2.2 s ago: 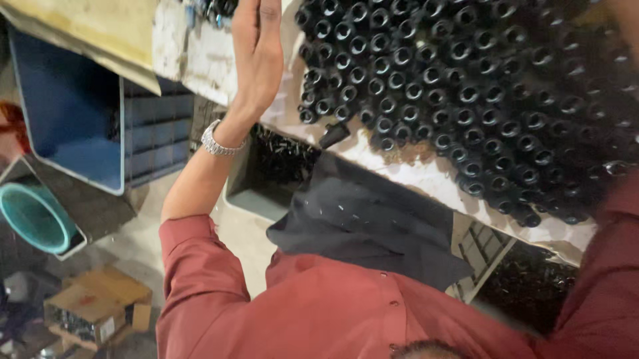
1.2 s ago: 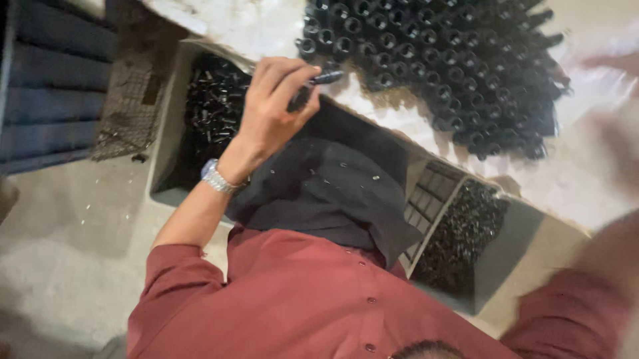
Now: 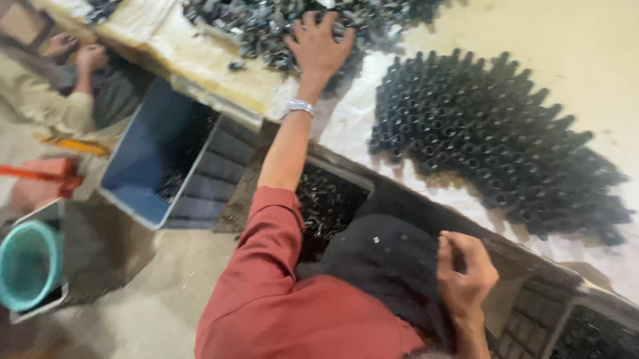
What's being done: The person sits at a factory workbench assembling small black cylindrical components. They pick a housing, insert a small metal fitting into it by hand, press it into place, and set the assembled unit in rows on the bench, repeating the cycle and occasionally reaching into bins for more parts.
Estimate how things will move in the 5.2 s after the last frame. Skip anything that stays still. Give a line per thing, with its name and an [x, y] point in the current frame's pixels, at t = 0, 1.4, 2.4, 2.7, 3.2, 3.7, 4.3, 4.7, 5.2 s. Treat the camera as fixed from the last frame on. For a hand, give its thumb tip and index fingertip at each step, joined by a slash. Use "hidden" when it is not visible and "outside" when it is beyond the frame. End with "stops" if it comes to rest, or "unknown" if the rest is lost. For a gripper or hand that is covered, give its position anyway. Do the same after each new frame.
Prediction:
small metal fitting with blue band: hidden [311, 132] [428, 220] [428, 224] [440, 239] [441, 243] [439, 247] [429, 259] [424, 257]
black cylindrical housing: [374, 160] [374, 160] [374, 160] [374, 160] [373, 161] [372, 163] [391, 204] [408, 243] [410, 237]
left hand: [356, 22]/outside [320, 135]/[313, 124] [408, 234]/[416, 222] [407, 235]/[417, 225] [414, 253]/[414, 236] [376, 174]/[364, 160] [411, 240]/[422, 220] [425, 257]/[432, 247] [416, 255]/[411, 209]
right hand: [447, 235]/[450, 234] [427, 229]/[428, 222] [435, 227]/[441, 224] [432, 228]/[440, 230] [447, 243]/[446, 240] [456, 259]/[443, 231] [448, 258]/[445, 251] [439, 268]/[442, 262] [433, 265]/[439, 259]

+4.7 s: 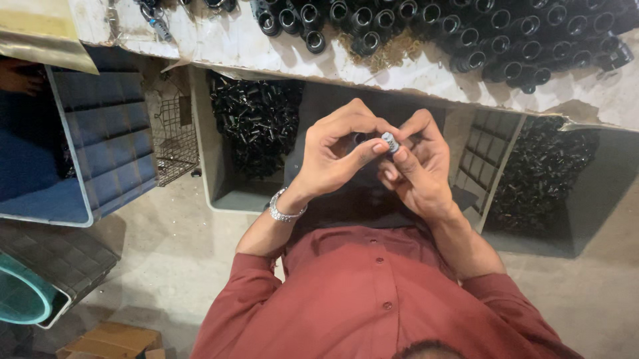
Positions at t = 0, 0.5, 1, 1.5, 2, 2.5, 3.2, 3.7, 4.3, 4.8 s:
small metal fitting with blue band: [390, 143] [384, 139] [354, 157] hidden hidden hidden hidden hidden hidden hidden
black cylindrical housing: [361, 140] [361, 132] [336, 157] hidden hidden hidden hidden hidden hidden hidden
small metal fitting with blue band: hidden hidden hidden hidden outside [291, 107] [370, 110] [372, 135] [371, 122] hidden
black cylindrical housing: hidden hidden hidden hidden hidden hidden [266, 13] [266, 13] [341, 122] [343, 147]
left hand: [386, 145]/[391, 130] [375, 144]/[353, 92] [313, 140]/[322, 96] [206, 28]/outside outside [320, 121]/[293, 107] [358, 114]/[365, 109] [344, 123]/[331, 119] [346, 125]/[327, 119] [325, 145]/[328, 131]
right hand: [404, 150]/[404, 137] [395, 145]/[401, 135] [369, 148]/[370, 128] [425, 90]/[433, 91] [392, 101]/[392, 91] [383, 105]/[389, 106] [377, 114]/[383, 112] [379, 131]/[375, 122] [385, 135]/[380, 116] [356, 161]/[354, 137]

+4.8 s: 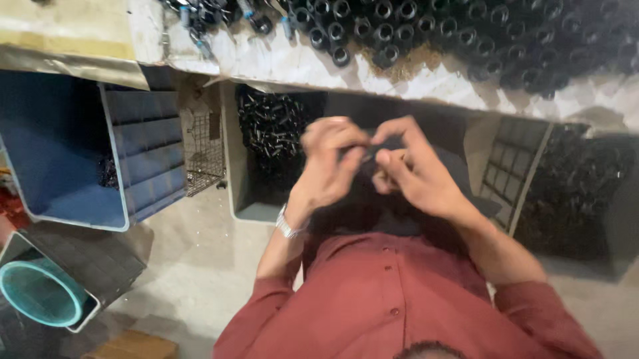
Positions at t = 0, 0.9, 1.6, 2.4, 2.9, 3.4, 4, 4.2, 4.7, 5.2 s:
small metal fitting with blue band: hidden [234, 29] [383, 120] [410, 145] [438, 114] [392, 132] [420, 113] [429, 107] [451, 91] [467, 114]
black cylindrical housing: hidden hidden [293, 15] [293, 15] [295, 22] [367, 126] [365, 146] [360, 139] [392, 113] [430, 81]
left hand: [346, 151]/[349, 138] [233, 31]/[230, 26] [372, 119]/[377, 119] [372, 132]/[367, 125] [301, 21]/outside [365, 131]/[365, 103] [366, 150]/[347, 107] [377, 148]/[368, 113] [419, 94]/[447, 52] [385, 88]/[393, 65]
right hand: [376, 166]/[374, 143] [408, 112]/[411, 106] [392, 122]/[399, 117] [415, 142]/[410, 134] [445, 132]/[440, 97] [402, 142]/[404, 131] [380, 155]/[385, 147] [390, 134]/[390, 130] [461, 105]/[462, 84] [484, 129]/[477, 113]

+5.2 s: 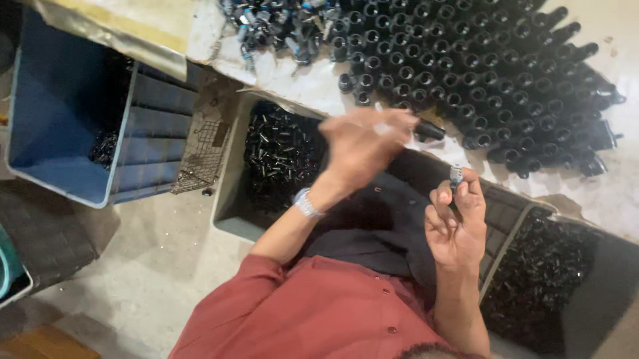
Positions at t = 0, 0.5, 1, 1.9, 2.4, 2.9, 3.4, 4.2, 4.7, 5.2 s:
small metal fitting with blue band: [456, 176] [442, 179] [402, 190] [446, 194] [435, 199] [403, 206] [450, 168] [446, 158] [403, 165] hidden
black cylindrical housing: [429, 131] [429, 131] [429, 131] [429, 131] [429, 131] [429, 131] [436, 140] [356, 168] [373, 181] [360, 189]
black cylindrical housing: [346, 83] [329, 135] [363, 146] [426, 168] [402, 181] hidden hidden hidden hidden hidden
left hand: [393, 137]/[404, 119] [354, 133]/[341, 131] [387, 191]/[400, 176] [431, 187]/[440, 163] [401, 193]/[401, 142] [389, 209]/[412, 194] [389, 171]/[419, 155] [382, 173]/[371, 147] [390, 181]/[391, 160] [372, 184]/[369, 166]
right hand: [468, 192]/[464, 177] [454, 192]/[449, 182] [406, 206]/[406, 202] [455, 200]/[457, 191] [449, 209]/[454, 197] [407, 207]/[420, 202] [450, 174]/[453, 164] [426, 150]/[435, 150] [402, 170]/[407, 165] [380, 182]/[379, 172]

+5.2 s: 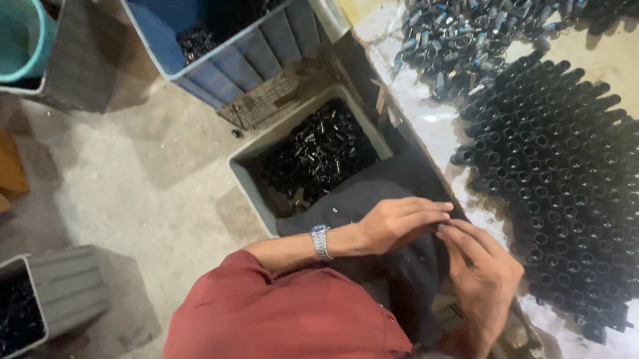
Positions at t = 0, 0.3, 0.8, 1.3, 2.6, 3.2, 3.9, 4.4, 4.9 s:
black cylindrical housing: hidden hidden [454, 145] [454, 142] [454, 142] [454, 142] [440, 222] [420, 228] [414, 242]
small metal fitting with blue band: hidden hidden hidden hidden [463, 223] [465, 253] [451, 238] [424, 240] [424, 247]
left hand: [430, 229]/[445, 215] [408, 169]/[415, 156] [439, 155]/[454, 135] [427, 85]/[448, 74] [453, 223]/[459, 217] [442, 154]/[440, 138] [437, 227]/[446, 205] [424, 235]/[437, 232] [400, 246]/[415, 247]
right hand: [443, 231]/[451, 224] [446, 241]/[460, 232] [457, 233]/[479, 219] [491, 252]/[494, 248] [464, 231]/[474, 230] [472, 258]/[466, 249] [456, 250]/[459, 237] [427, 248]/[433, 247] [435, 256]/[424, 256]

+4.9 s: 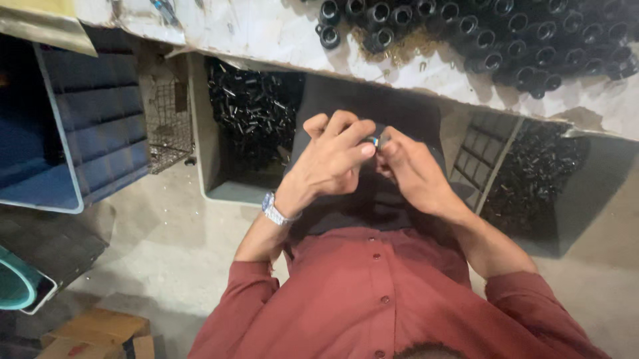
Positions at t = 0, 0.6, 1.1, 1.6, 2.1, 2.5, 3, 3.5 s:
small metal fitting with blue band: hidden hidden hidden hidden [226, 8] [368, 103] [380, 123] [398, 105]
black cylindrical housing: [329, 37] [329, 37] [329, 37] [329, 37] [329, 37] [329, 37] [329, 37] [339, 83]
left hand: [356, 158]/[365, 154] [360, 151]/[374, 143] [241, 100]/[253, 83] outside outside [353, 99]/[363, 107] [369, 117]/[354, 113] [360, 83]/[334, 77]
right hand: [389, 144]/[381, 149] [380, 135]/[378, 161] [380, 94]/[378, 66] [425, 104]/[420, 93] [391, 93]/[394, 87] [378, 107]/[383, 99] [383, 125]/[376, 116] [407, 114]/[383, 85]

